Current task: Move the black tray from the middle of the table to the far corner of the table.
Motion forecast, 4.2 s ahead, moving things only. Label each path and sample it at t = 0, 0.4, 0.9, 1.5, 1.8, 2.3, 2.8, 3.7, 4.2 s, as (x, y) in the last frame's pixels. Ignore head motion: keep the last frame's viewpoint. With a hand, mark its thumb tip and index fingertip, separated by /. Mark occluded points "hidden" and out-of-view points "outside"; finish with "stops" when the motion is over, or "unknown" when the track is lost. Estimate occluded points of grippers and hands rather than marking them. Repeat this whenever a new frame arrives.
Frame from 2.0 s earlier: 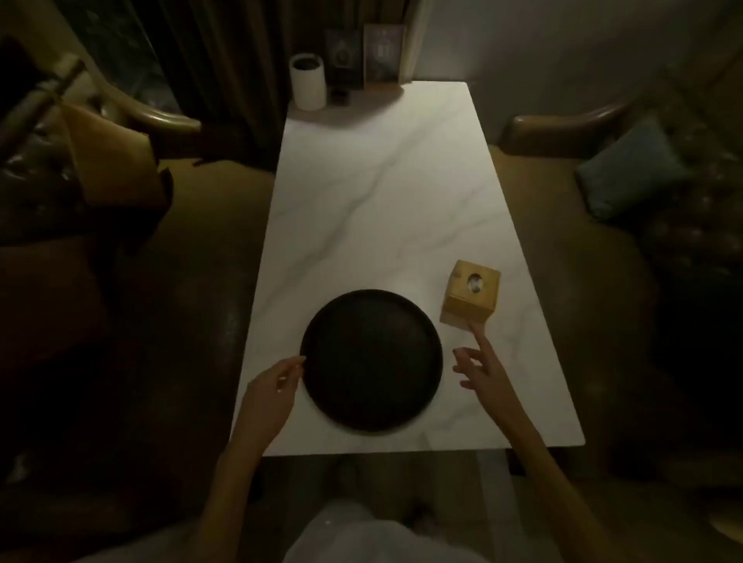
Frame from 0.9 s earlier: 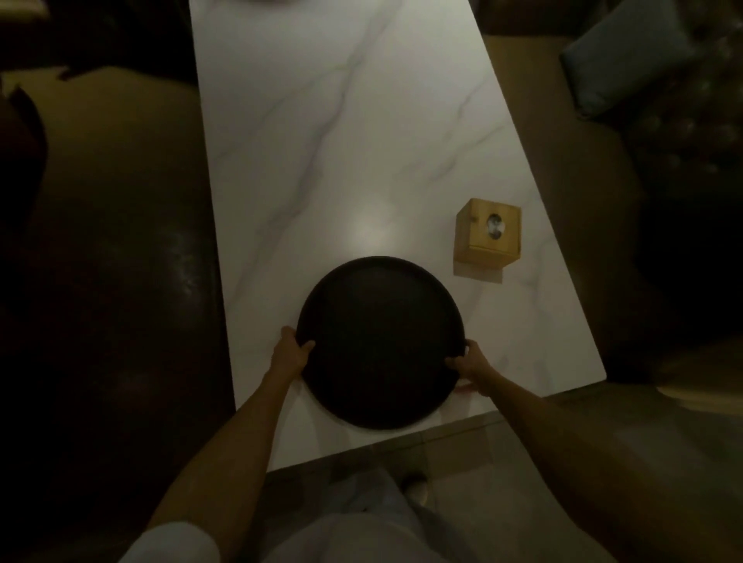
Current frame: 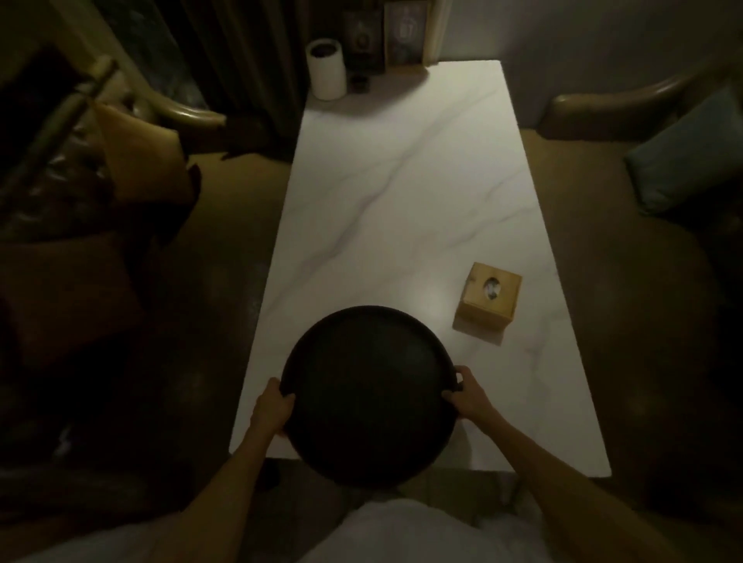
round black tray: (369, 396) (480, 363) (547, 291) (464, 310) (472, 470) (435, 270) (450, 110) (429, 105) (420, 111)
left hand: (294, 394)/(286, 392) (418, 374)/(371, 377) (537, 336)/(428, 302) (495, 393)/(408, 452) outside (486, 294)/(418, 357) (447, 117)/(409, 122) (424, 106)/(404, 113) (416, 113)/(397, 117)
right hand: (438, 391)/(449, 372) (566, 326)/(556, 304) (649, 228)/(652, 205) (481, 201)/(460, 185) (439, 341)/(410, 322) (422, 182)/(409, 180) (470, 56)/(465, 48) (443, 74)/(446, 68) (435, 81)/(437, 73)

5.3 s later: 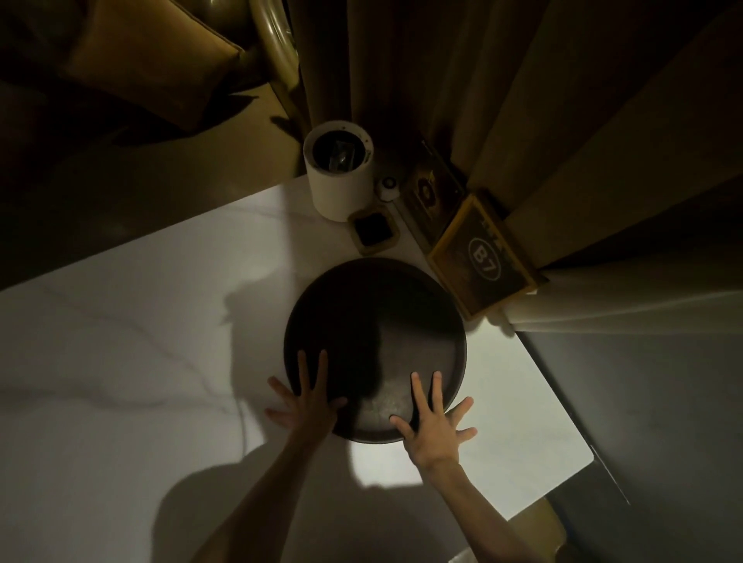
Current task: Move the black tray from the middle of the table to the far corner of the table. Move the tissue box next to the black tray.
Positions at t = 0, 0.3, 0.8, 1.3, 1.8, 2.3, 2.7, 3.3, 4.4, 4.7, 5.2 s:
wooden tissue box: outside outside outside outside outside outside outside outside outside outside (455, 522)
left hand: (348, 400)/(323, 353) (348, 401)/(322, 354) (353, 403)/(321, 361) (344, 411)/(319, 360) (273, 398)/(264, 385) outside outside outside outside outside (453, 559)/(443, 473)
right hand: (391, 416)/(418, 375) (391, 416)/(418, 376) (397, 413)/(428, 376) (399, 414)/(428, 376) (403, 398)/(414, 404) outside outside outside outside outside/(184, 529) (461, 516)/(482, 477)

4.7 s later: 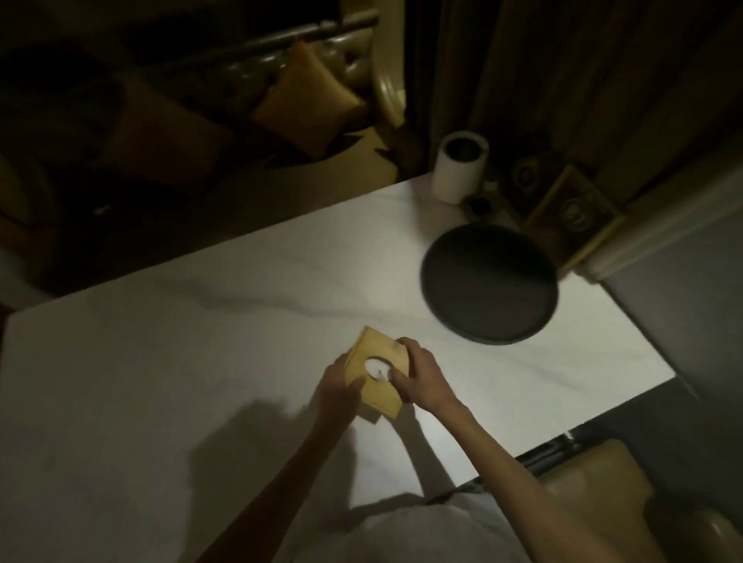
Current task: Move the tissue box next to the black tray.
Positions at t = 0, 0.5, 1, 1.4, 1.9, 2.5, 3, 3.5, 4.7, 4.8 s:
wooden tissue box: (377, 371) (585, 340) (640, 312) (629, 305) (656, 283) stops
left hand: (372, 363)/(360, 372) (576, 373)/(563, 325) (633, 341)/(611, 314) (605, 338)/(591, 311) (593, 353)/(580, 330) (577, 330)/(592, 302) (570, 330)/(598, 302) (577, 342)/(592, 307) (588, 324)/(598, 297) (585, 324)/(596, 298)
right hand: (384, 371)/(392, 347) (580, 344)/(590, 329) (626, 325)/(637, 312) (621, 314)/(637, 301) (632, 336)/(629, 320) (622, 328)/(627, 314) (632, 324)/(633, 310) (638, 320)/(629, 306) (633, 325)/(628, 311) (626, 326)/(625, 313)

